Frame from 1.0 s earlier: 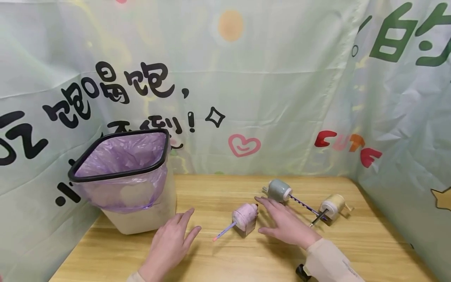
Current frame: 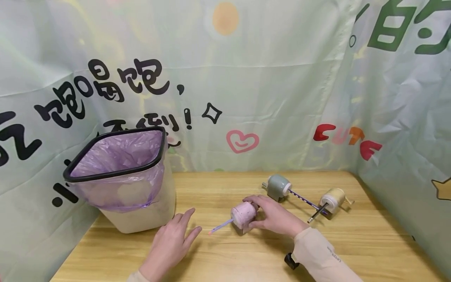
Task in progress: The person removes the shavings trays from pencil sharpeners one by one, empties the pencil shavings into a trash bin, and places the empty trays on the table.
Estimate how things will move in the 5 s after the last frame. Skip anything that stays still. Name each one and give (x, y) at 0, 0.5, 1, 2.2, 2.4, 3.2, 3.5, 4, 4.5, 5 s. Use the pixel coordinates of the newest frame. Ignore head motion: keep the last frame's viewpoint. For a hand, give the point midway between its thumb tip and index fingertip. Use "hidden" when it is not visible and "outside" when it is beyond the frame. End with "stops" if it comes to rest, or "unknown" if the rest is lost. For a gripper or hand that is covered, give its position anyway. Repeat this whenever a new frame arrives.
pink pencil sharpener with blue pencil: (244, 215) (242, 222) (245, 228) (260, 231) (260, 229) (254, 232) (252, 235) (251, 237) stops
clear plastic shavings tray: (240, 228) (238, 234) (241, 239) (251, 243) (251, 243) (245, 246) (242, 248) (240, 250) stops
left hand: (200, 221) (199, 218) (205, 227) (222, 229) (225, 231) (243, 238) (247, 242) stops
right hand: (249, 215) (248, 222) (250, 230) (264, 235) (264, 233) (259, 236) (257, 239) (255, 241) stops

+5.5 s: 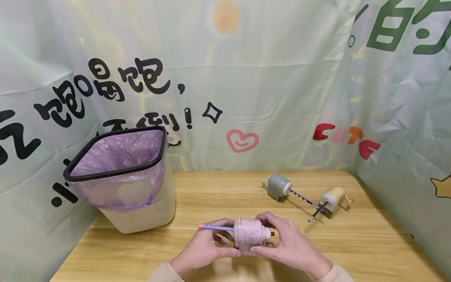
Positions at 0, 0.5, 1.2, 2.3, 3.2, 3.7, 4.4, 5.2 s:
pink pencil sharpener with blue pencil: (249, 235) (251, 232) (250, 231) (254, 227) (259, 223) (261, 219) (256, 210) (249, 210)
clear plastic shavings tray: (239, 247) (238, 244) (237, 242) (237, 237) (236, 231) (236, 231) (231, 234) (219, 235)
left hand: (247, 240) (244, 237) (243, 236) (240, 235) (235, 232) (235, 232) (230, 236) (218, 237)
right hand: (254, 238) (256, 235) (255, 235) (259, 231) (264, 225) (266, 221) (261, 213) (254, 212)

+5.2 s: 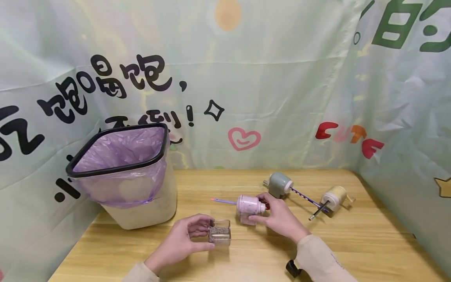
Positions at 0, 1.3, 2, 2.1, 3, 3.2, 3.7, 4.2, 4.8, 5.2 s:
pink pencil sharpener with blue pencil: (249, 208) (239, 213) stops
clear plastic shavings tray: (219, 233) (209, 223) (199, 214) (197, 212) (170, 185) (164, 182) (143, 172) (122, 160) (109, 148) (101, 147)
left hand: (218, 234) (208, 226) (198, 215) (196, 214) (167, 188) (160, 186) (136, 174) (117, 163) (104, 151) (95, 148)
right hand: (255, 210) (263, 191) (264, 175) (262, 174) (247, 170) (239, 169) (220, 168) (205, 163) (184, 150) (170, 144)

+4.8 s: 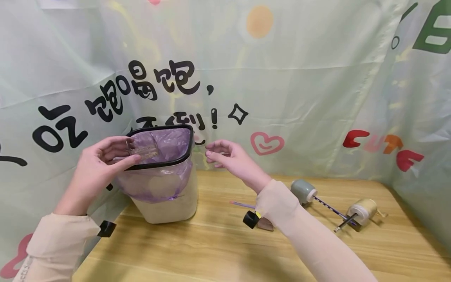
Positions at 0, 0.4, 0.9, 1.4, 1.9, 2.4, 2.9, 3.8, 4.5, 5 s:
left hand: (138, 149) (130, 145) (130, 141) (135, 139) (138, 139) (139, 138) (141, 138) (143, 136) stops
right hand: (209, 151) (196, 145) (190, 149) (188, 150) (187, 149) (187, 146) (186, 147) (185, 151) stops

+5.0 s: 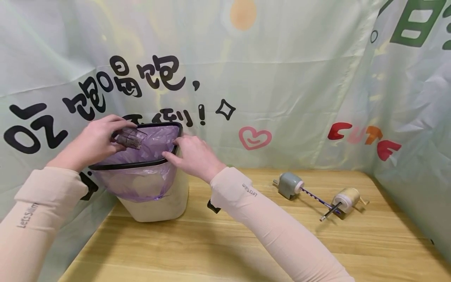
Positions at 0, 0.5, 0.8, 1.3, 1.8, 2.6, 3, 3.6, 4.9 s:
clear plastic shavings tray: (130, 139) (130, 141) (128, 142) (131, 142) (133, 141) (135, 142) (136, 143) (138, 140) (155, 134)
left hand: (131, 136) (137, 140) (137, 140) (139, 139) (139, 138) (141, 143) (141, 143) (139, 141) (153, 136)
right hand: (172, 151) (171, 151) (172, 152) (171, 152) (172, 152) (172, 152) (172, 151) (176, 150) (211, 160)

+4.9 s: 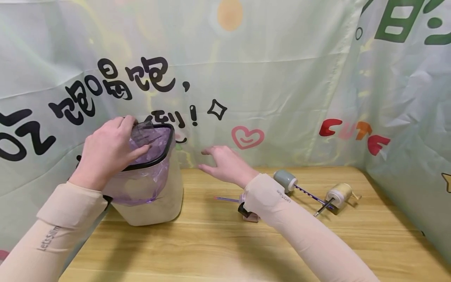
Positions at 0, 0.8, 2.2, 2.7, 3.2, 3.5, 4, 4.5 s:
clear plastic shavings tray: (144, 136) (172, 140) (205, 182) (208, 195) (215, 208) (218, 212) (221, 216) (223, 217)
left hand: (143, 138) (169, 145) (205, 189) (207, 202) (214, 215) (218, 219) (222, 222) (222, 225)
right hand: (203, 160) (216, 167) (242, 179) (249, 185) (253, 190) (256, 192) (263, 193) (270, 196)

